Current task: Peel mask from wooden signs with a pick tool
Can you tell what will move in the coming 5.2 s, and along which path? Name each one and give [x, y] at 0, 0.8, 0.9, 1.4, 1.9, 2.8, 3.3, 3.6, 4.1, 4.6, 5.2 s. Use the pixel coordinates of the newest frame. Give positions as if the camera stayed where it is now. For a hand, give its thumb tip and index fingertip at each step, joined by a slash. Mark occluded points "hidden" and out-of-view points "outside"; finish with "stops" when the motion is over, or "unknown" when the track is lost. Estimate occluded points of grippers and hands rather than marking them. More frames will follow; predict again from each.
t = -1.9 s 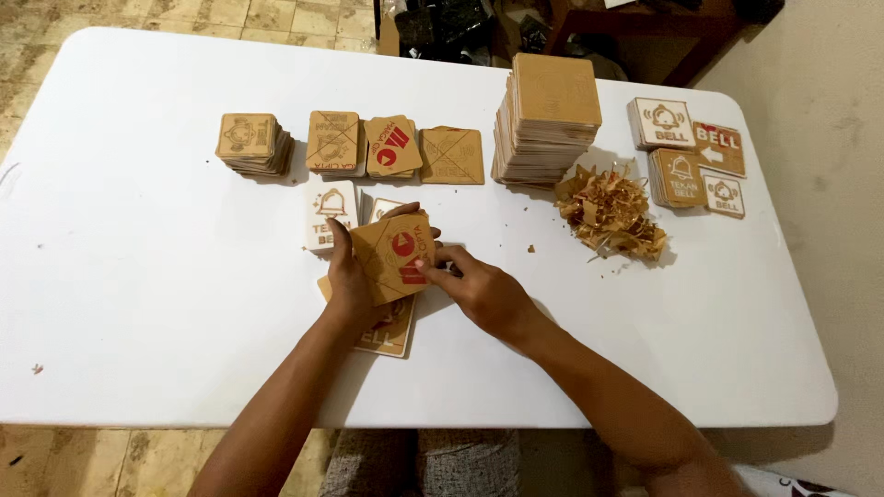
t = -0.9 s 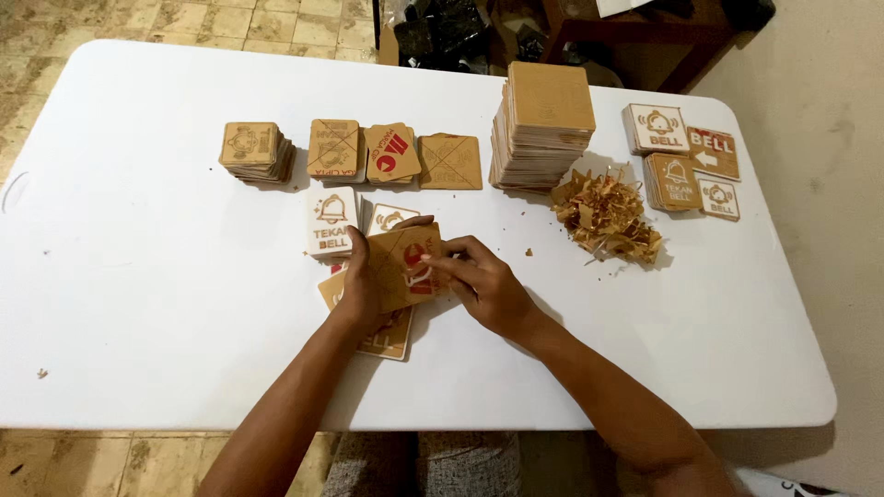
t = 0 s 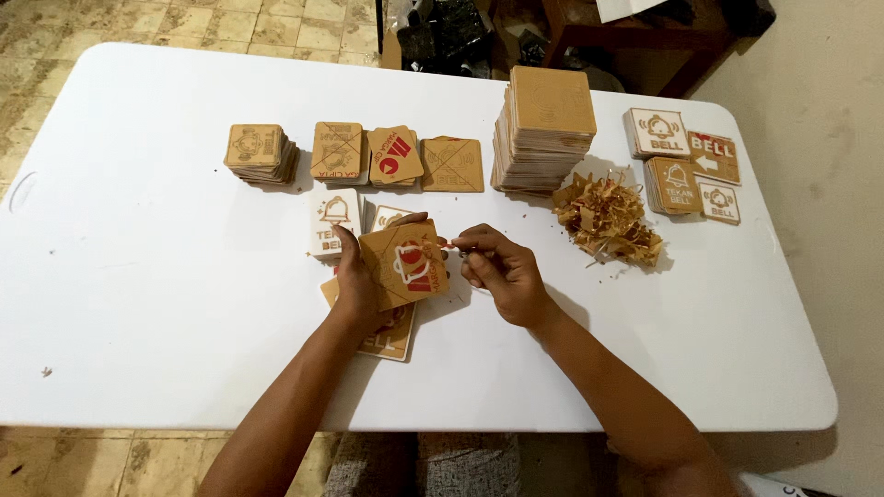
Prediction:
thin metal pick tool: [470, 250] [480, 277] [470, 255] [463, 274] [533, 252] [655, 214] [645, 215] [660, 205] [682, 208] [681, 214] [679, 222]
clump of brown paper peelings: [606, 220] [606, 220] [606, 220] [606, 220] [590, 209] [573, 230] [575, 237] [581, 231] [575, 233] [553, 244] [615, 226]
right hand: [472, 254]/[453, 245] [480, 277]/[463, 271] [470, 264]/[454, 252] [447, 272]/[437, 258] [589, 173]/[599, 171] [608, 183]/[629, 174] [595, 205]/[613, 196] [609, 192]/[644, 182] [664, 182]/[645, 177] [610, 198]/[635, 175] [604, 217]/[633, 193]

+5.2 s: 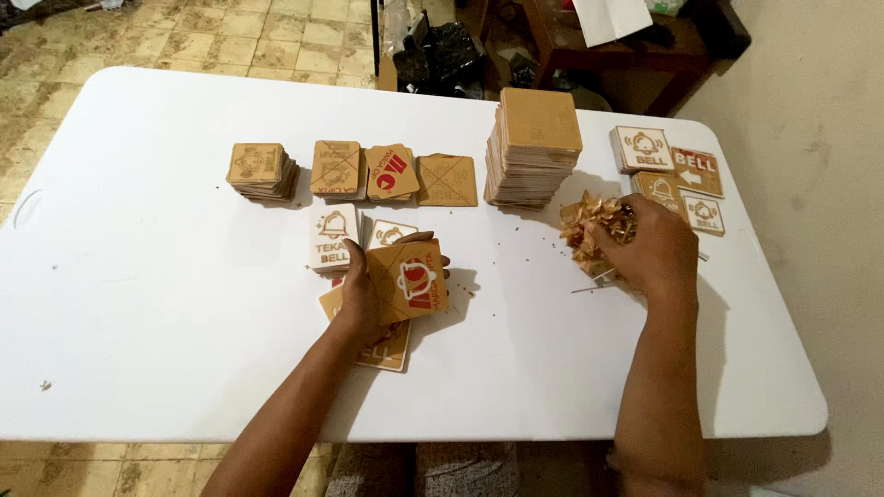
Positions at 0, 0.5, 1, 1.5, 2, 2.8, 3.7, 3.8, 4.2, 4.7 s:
thin metal pick tool: [663, 233] [597, 249] [532, 265] [468, 280] [469, 280] [464, 282] hidden hidden hidden [457, 291]
left hand: [347, 239]/[434, 235] [342, 239]/[433, 238] [340, 236]/[428, 231] [340, 240]/[429, 233] [350, 242]/[431, 234] [338, 243]/[426, 234] [345, 236]/[428, 237] [346, 237]/[430, 237] [343, 237]/[435, 235] [369, 244]/[434, 244]
right hand: [592, 229]/[619, 206] [596, 205]/[621, 170] [449, 282]/[431, 269] [444, 297]/[432, 281] [442, 297]/[435, 281] [444, 296]/[431, 280] [629, 234]/[612, 218] [631, 238]/[613, 219] [623, 209]/[620, 194] [435, 298]/[421, 288]

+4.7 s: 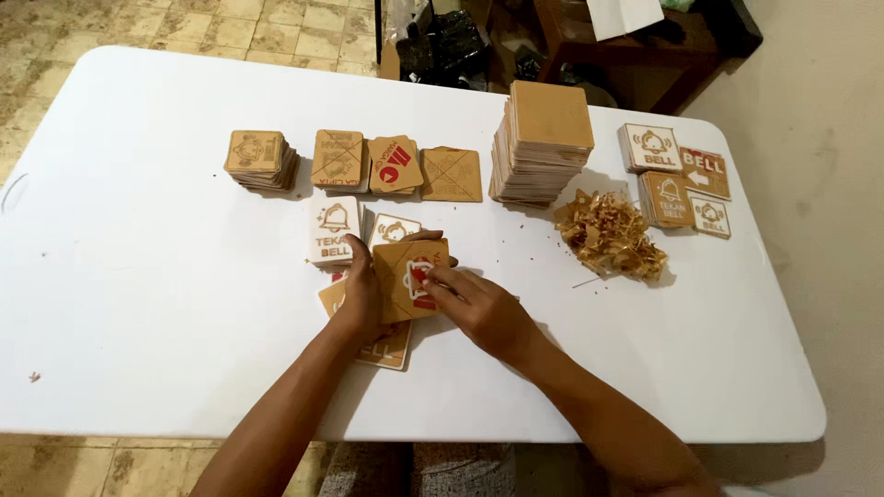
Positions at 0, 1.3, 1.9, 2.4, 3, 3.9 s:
left hand: [373, 239]/[440, 241] [350, 231]/[441, 238] [343, 237]/[445, 238] [343, 229]/[449, 241] [355, 228]/[443, 239] [357, 227]/[443, 237]
right hand: [438, 296]/[425, 286] [439, 298]/[429, 287] [625, 248]/[612, 229] [489, 274]/[481, 266] [457, 286]/[445, 274] [455, 288]/[442, 276]

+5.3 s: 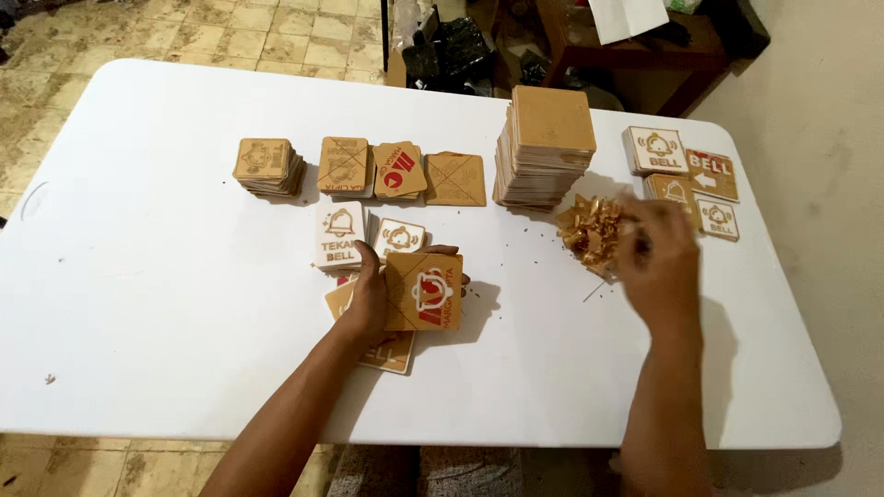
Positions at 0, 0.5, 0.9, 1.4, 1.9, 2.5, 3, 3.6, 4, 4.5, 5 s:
thin metal pick tool: hidden [487, 281] [488, 284] [484, 283] [486, 282] [570, 259] [645, 238] [490, 307] [489, 309] [483, 310] [481, 309]
left hand: [351, 240]/[452, 254] [358, 232]/[453, 250] [363, 229]/[453, 256] [364, 229]/[455, 255] [365, 236]/[455, 257] [352, 241]/[454, 256] [351, 240]/[455, 256] [391, 230]/[460, 254] [364, 241]/[448, 245] [371, 230]/[456, 249] [355, 234]/[447, 247]
right hand: [629, 226]/[621, 197] [472, 286]/[454, 277] [468, 288]/[451, 278] [465, 288]/[451, 281] [466, 290]/[450, 279] [637, 228]/[629, 209] [636, 223]/[650, 184] [456, 321]/[447, 318] [452, 322]/[445, 322] [456, 326]/[444, 322] [458, 327]/[439, 318]

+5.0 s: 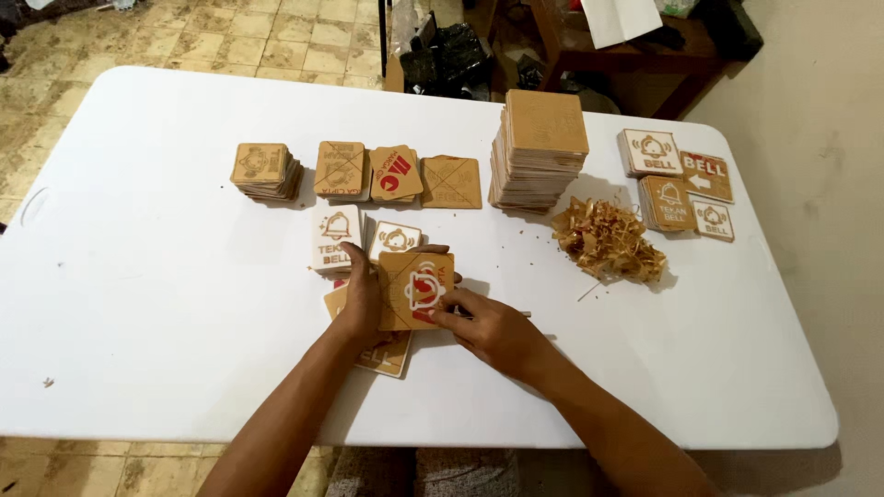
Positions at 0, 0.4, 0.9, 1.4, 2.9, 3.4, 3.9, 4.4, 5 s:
thin metal pick tool: [478, 311] [510, 280] [500, 293] [491, 306] [548, 260] [506, 280] [465, 300] stops
left hand: [352, 236]/[444, 249] [342, 239]/[445, 248] [374, 226]/[452, 247] [364, 254]/[447, 246] [345, 243]/[440, 248] [355, 237]/[444, 247] [351, 236]/[449, 252] [374, 236]/[459, 262] [377, 245]/[460, 271]
right hand: [456, 328]/[437, 319] [493, 289]/[483, 280] [624, 247]/[610, 230] [465, 323]/[450, 311] [524, 267]/[511, 252] [625, 238]/[629, 203] [440, 307]/[425, 296] [434, 310]/[424, 300] [433, 315]/[422, 298]

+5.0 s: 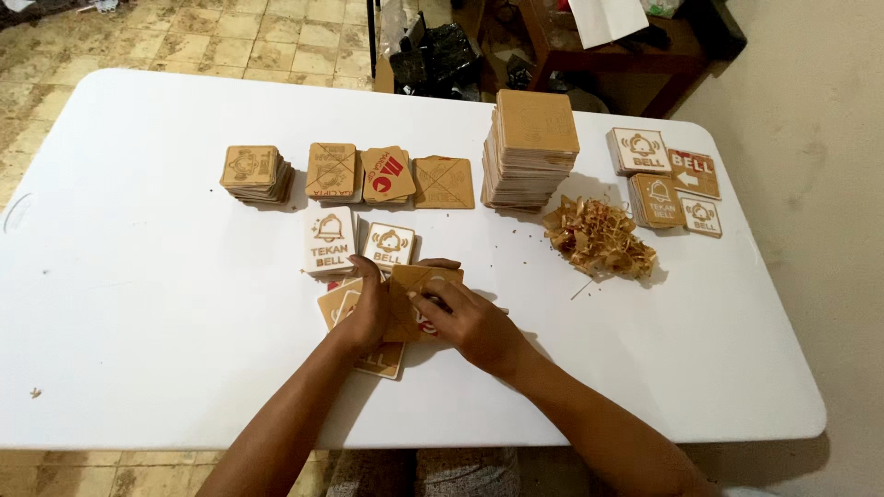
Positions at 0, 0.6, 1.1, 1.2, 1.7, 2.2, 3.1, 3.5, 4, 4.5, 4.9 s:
left hand: [371, 246]/[455, 270] [367, 253]/[454, 274] [349, 242]/[450, 265] [350, 236]/[453, 267] [338, 244]/[447, 259] [391, 234]/[456, 262] [370, 235]/[448, 260] [389, 234]/[460, 269] [391, 243]/[447, 265] [395, 240]/[456, 262] [403, 243]/[450, 264]
right hand: [428, 316]/[416, 299] [425, 318]/[409, 300] [497, 268]/[485, 266] [561, 243]/[543, 217] [622, 233]/[623, 195] [428, 316]/[415, 305] [425, 317]/[412, 306] [425, 317]/[410, 301] [421, 323]/[405, 305] [427, 329]/[406, 311] [438, 330]/[417, 317]

